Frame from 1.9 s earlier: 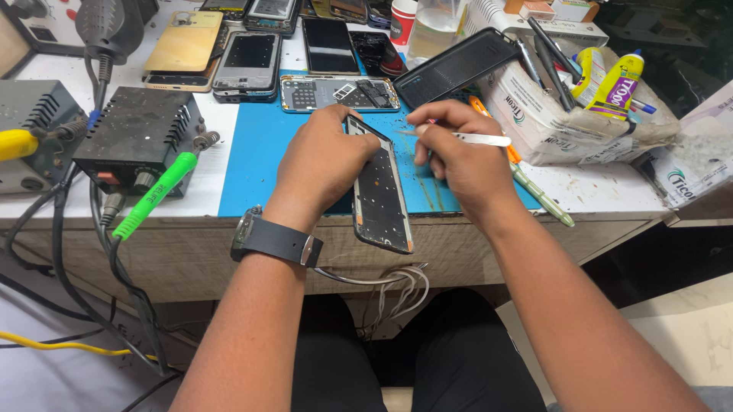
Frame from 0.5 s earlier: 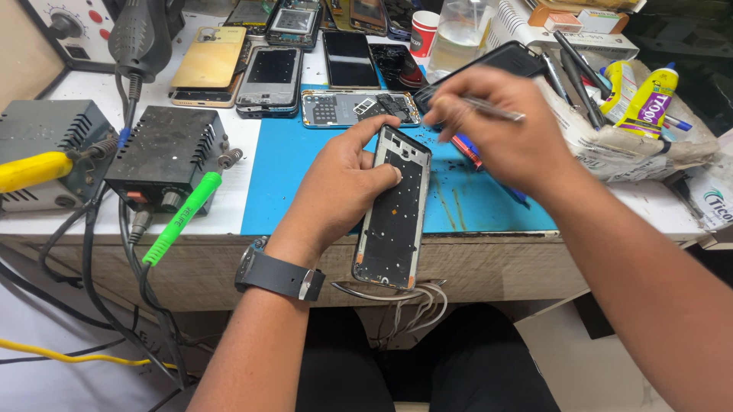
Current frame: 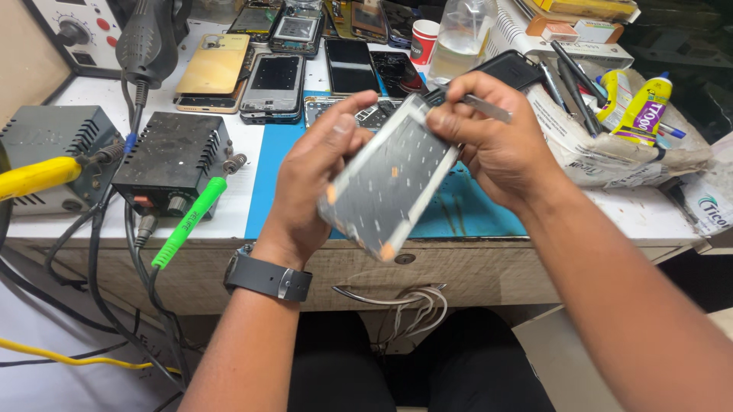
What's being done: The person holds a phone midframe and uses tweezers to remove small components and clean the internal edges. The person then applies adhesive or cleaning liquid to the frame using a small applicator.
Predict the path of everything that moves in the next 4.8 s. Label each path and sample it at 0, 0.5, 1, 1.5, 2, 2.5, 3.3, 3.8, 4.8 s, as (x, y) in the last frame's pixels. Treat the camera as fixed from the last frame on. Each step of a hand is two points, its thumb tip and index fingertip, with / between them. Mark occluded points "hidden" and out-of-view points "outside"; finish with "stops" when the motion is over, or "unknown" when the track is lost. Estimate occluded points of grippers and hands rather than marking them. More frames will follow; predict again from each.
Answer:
black phone midframe: (393, 177) (346, 121) (368, 140) stops
metal tweezers: (472, 101) (469, 146) (499, 191) (499, 189) (492, 195) (487, 199) (496, 197) (487, 200) (486, 200)
left hand: (351, 109)/(379, 91) (383, 165)/(364, 87) (411, 190)/(380, 107) (412, 197)/(383, 106) (408, 196)/(388, 107) (407, 196)/(386, 108) stops
right hand: (441, 115)/(453, 100) (425, 152)/(438, 140) (567, 154)/(457, 153) (465, 189)/(464, 166) (461, 202)/(462, 196) (460, 205)/(458, 198) (464, 201)/(466, 195) (458, 206)/(457, 199) (458, 204)/(457, 199)

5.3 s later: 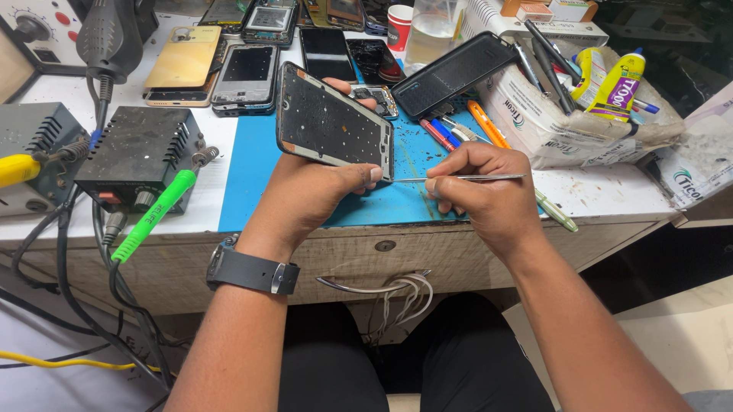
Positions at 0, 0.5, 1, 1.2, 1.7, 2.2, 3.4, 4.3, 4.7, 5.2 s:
right hand: (436, 185)/(433, 178) (435, 183)/(434, 177) (434, 179)/(432, 176) (437, 177)/(437, 173) (430, 176)/(434, 176) (432, 168)/(438, 172) (430, 172)/(433, 171) (434, 176)/(435, 174) (431, 175)/(431, 172) (435, 171)/(435, 165)

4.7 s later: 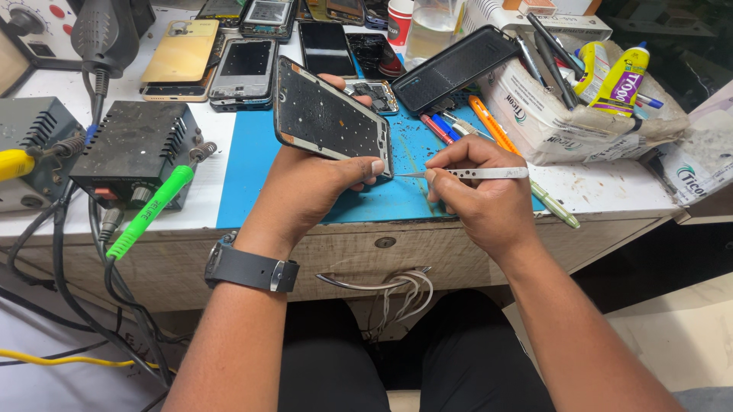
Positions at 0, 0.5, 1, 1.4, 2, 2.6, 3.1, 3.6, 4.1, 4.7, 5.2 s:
black phone midframe: (332, 117) (333, 117) (333, 117) (332, 118) (340, 126) (344, 126) (341, 127) (333, 120) stops
metal tweezers: (464, 173) (467, 171) (470, 164) (478, 157) (450, 143) (447, 141) (471, 144) (482, 163) (476, 172) (466, 177) (467, 177)
left hand: (378, 169)/(345, 86) (379, 168)/(344, 85) (379, 169)/(346, 87) (379, 170)/(347, 87) (391, 189)/(363, 93) (387, 192)/(381, 106) (389, 182)/(363, 94) (387, 178)/(353, 88) stops
right hand: (432, 172)/(432, 169) (436, 168)/(436, 162) (441, 157)/(438, 150) (449, 148)/(447, 141) (440, 152)/(428, 120) (441, 148)/(420, 114) (460, 144)/(449, 126) (450, 160)/(447, 156) (437, 176)/(443, 178) (426, 184)/(434, 181) (428, 183)/(435, 182)

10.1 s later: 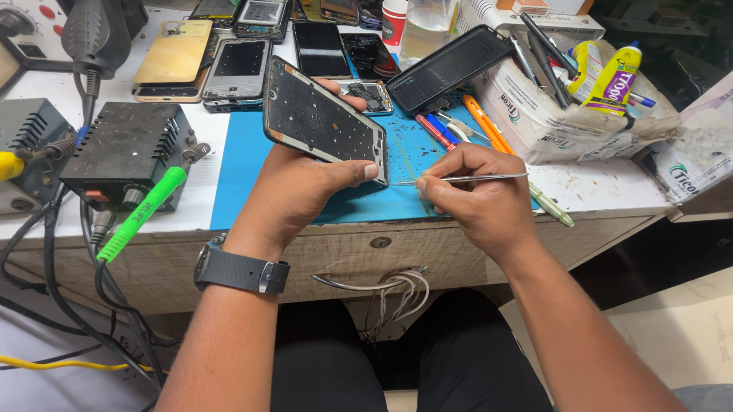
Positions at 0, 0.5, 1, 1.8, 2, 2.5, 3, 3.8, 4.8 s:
metal tweezers: (460, 179) (458, 179) (463, 179) (459, 183) (479, 168) (459, 181) stops
left hand: (371, 175)/(341, 89) (373, 173)/(343, 89) (371, 166)/(338, 90) stops
right hand: (424, 184)/(430, 184) (419, 183)/(426, 182) (426, 181)/(432, 180) (420, 184)/(427, 180) (443, 165)/(446, 161) (421, 183)/(427, 182) stops

